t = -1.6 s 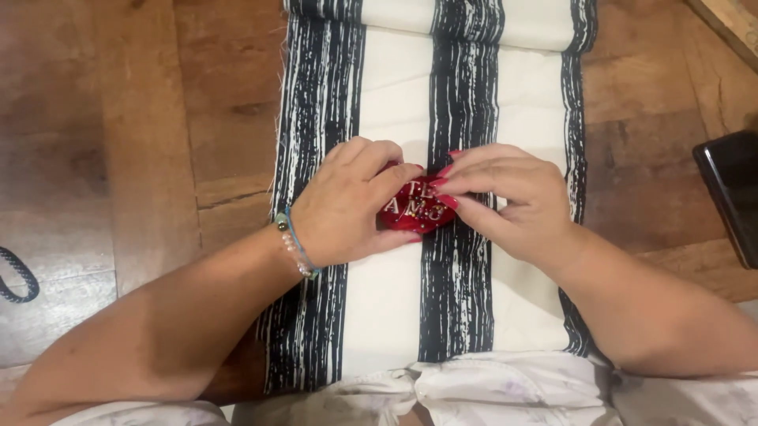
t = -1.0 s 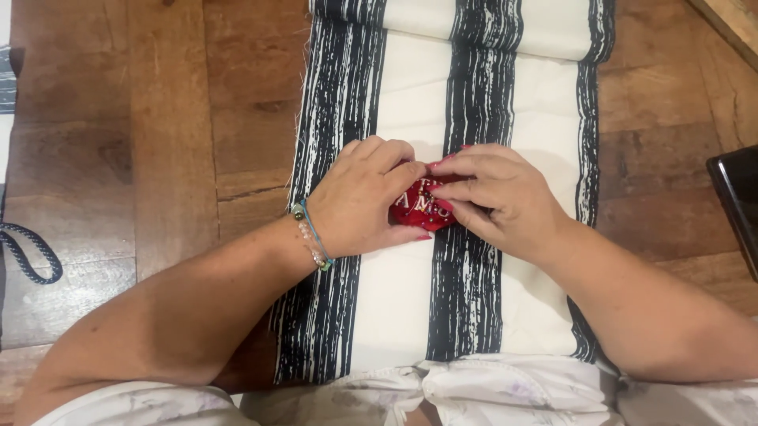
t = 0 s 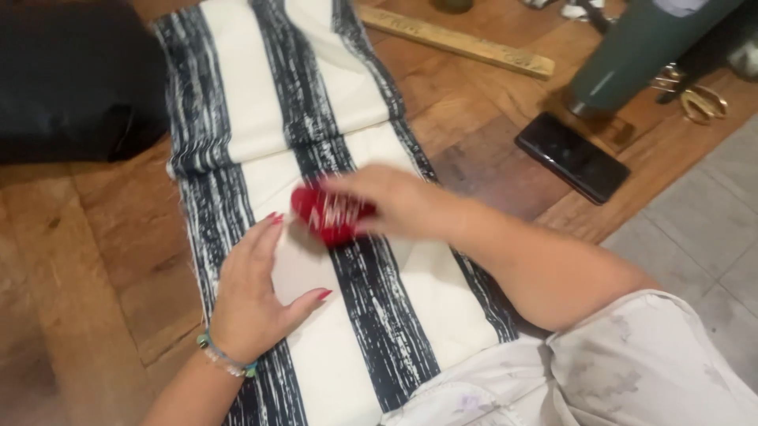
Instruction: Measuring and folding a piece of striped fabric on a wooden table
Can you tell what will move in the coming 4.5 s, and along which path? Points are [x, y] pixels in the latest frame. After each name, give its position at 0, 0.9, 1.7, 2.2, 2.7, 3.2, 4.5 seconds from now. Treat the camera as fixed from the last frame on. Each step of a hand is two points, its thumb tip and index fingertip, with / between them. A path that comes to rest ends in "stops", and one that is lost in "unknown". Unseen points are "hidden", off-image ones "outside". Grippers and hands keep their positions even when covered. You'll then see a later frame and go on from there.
red heart-shaped pincushion: [330, 213] [464, 85] stops
green mate cup with metal straw: [451, 5] [451, 5] [483, 107] [504, 175] stops
black smartphone: [572, 157] [572, 157] [572, 157] [572, 157] [572, 157] [571, 165] outside
dark green thermos: [640, 53] [640, 53] [640, 53] [640, 53] [640, 53] [640, 53] [684, 83]
left hand: [326, 294]/[283, 220] [315, 290]/[285, 236] [320, 280]/[285, 228] [314, 289]/[281, 239] [173, 303]/[149, 279] [176, 311]/[153, 283] [191, 314]/[157, 287]
right hand: [354, 226]/[318, 178] [440, 43]/[479, 21] unknown

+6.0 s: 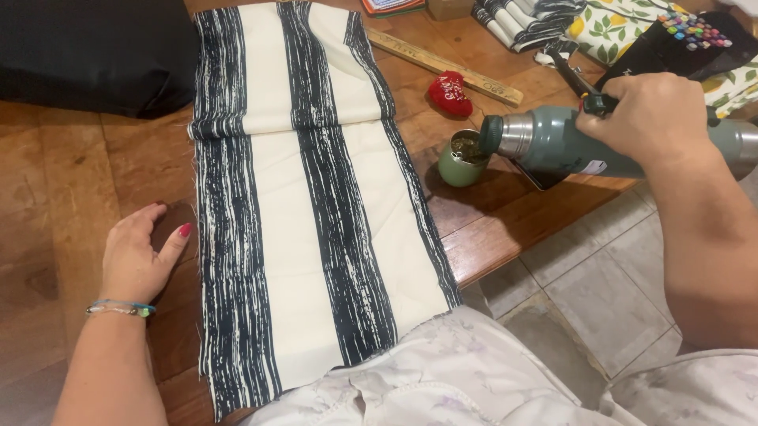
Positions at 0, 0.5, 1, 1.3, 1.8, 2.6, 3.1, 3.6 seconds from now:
dark green thermos: [598, 142] [597, 143] [595, 136] [598, 125] [597, 133] [595, 130] [579, 163] [633, 94]
right hand: [584, 115]/[609, 98] [580, 119]/[610, 116] [580, 110]/[607, 86] [589, 93]/[622, 86] [578, 108]/[601, 76] [578, 103]/[605, 84] [585, 119]/[611, 138] [725, 16]/[731, 45]

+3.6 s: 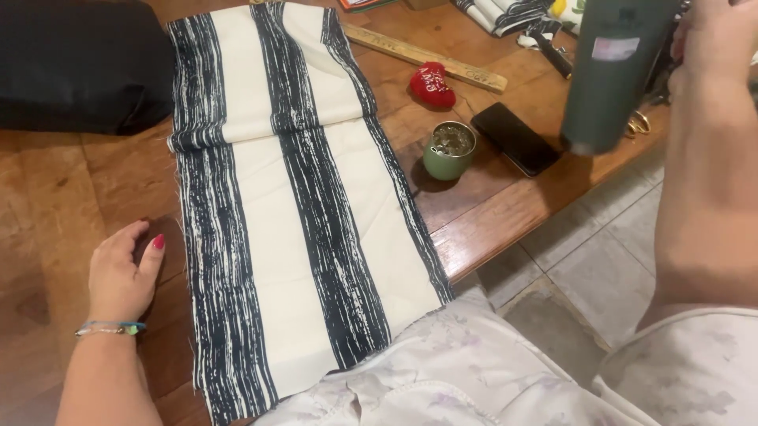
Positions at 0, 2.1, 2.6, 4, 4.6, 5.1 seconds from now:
green mate cup with metal straw: [449, 150] [392, 133] [339, 200] [364, 248] [363, 247] [357, 241]
dark green thermos: [612, 69] hidden [527, 97] stops
black fabric bag: [85, 66] [85, 66] [85, 66] [50, 94] outside outside
left hand: [157, 241]/[146, 224] [124, 231]/[53, 210] [165, 244]/[127, 219] [164, 109]/[167, 64] outside [81, 224]/[33, 189]
right hand: outside/[709, 10] [358, 173]/[362, 110] [329, 238]/[305, 172] [354, 253]/[323, 198] [355, 257]/[318, 195] [350, 269]/[314, 196]

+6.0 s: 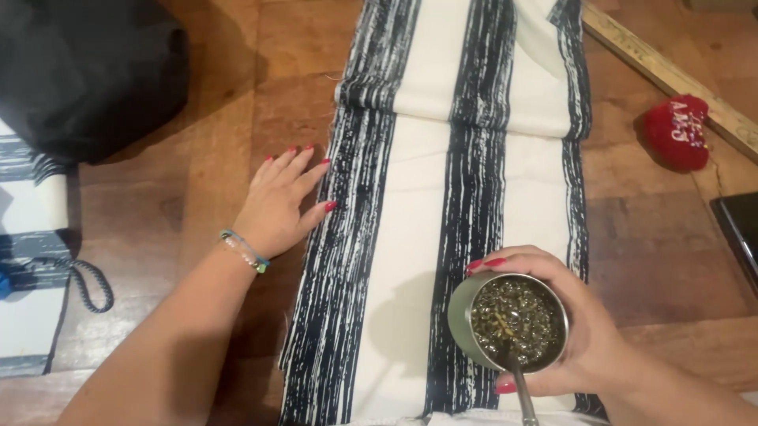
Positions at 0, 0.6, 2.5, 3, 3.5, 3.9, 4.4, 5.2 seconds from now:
green mate cup with metal straw: [509, 321] [506, 345] [519, 322] [518, 329] [521, 343] [517, 355] [518, 358] [530, 261]
right hand: [505, 390]/[498, 271] [512, 411]/[499, 285] [486, 388]/[485, 269] [504, 397]/[496, 272] [522, 403]/[507, 277] [537, 412]/[509, 284] [540, 414]/[508, 287] [527, 321]/[536, 210]

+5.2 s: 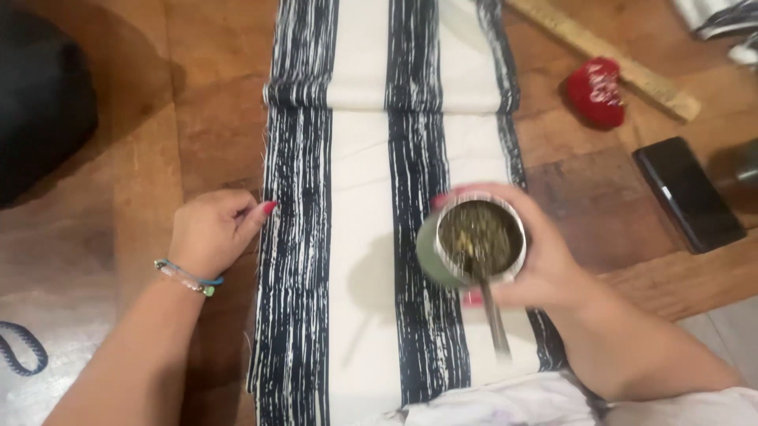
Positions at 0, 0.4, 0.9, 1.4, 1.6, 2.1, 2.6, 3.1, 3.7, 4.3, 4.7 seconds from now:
green mate cup with metal straw: [473, 241] [530, 102] [565, 95] [598, 99] stops
black and cream striped fabric: [397, 178] [397, 178] [397, 178] [397, 178] [397, 178] [377, 215] [368, 164] [359, 192] [359, 192] [394, 336] [384, 294]
left hand: [268, 205]/[246, 226] [267, 204]/[253, 213] [254, 199]/[244, 181] [304, 156]/[271, 175] [298, 161]/[279, 169] [268, 227]/[254, 237] [268, 239]/[244, 248] [271, 232]/[241, 249] [275, 405]/[275, 340] outside outside
right hand: [469, 302]/[463, 195] [505, 135]/[560, 79] [546, 111]/[608, 72] [624, 110]/[728, 87] [469, 157]/[476, 117] [426, 133]/[403, 120] outside [444, 203]/[442, 177] [601, 379]/[592, 361] [558, 417]/[542, 409] [544, 350]/[541, 338]

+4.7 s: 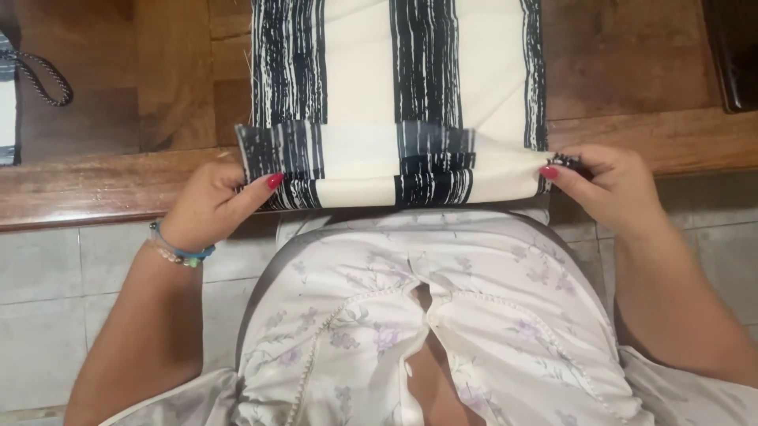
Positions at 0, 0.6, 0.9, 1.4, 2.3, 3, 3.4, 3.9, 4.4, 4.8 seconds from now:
black and cream striped fabric: [400, 101] [406, 102] [406, 108] [408, 109] [405, 89] [396, 57] [397, 53] [403, 25] outside outside
left hand: [277, 179]/[235, 202] [285, 170]/[264, 115] [292, 213]/[293, 186] [290, 221]/[277, 210] [278, 221]/[275, 213] [277, 208]/[280, 194] [262, 158]/[295, 112] [286, 8]/[282, 19] outside [302, 112]/[319, 46]
right hand: [547, 173]/[547, 164] [539, 191]/[536, 165] [538, 192]/[537, 181] [541, 199]/[544, 192] [543, 209]/[543, 195] [556, 217]/[547, 195] [577, 135]/[551, 93] [557, 26]/[546, 43] outside [552, 101]/[527, 57]

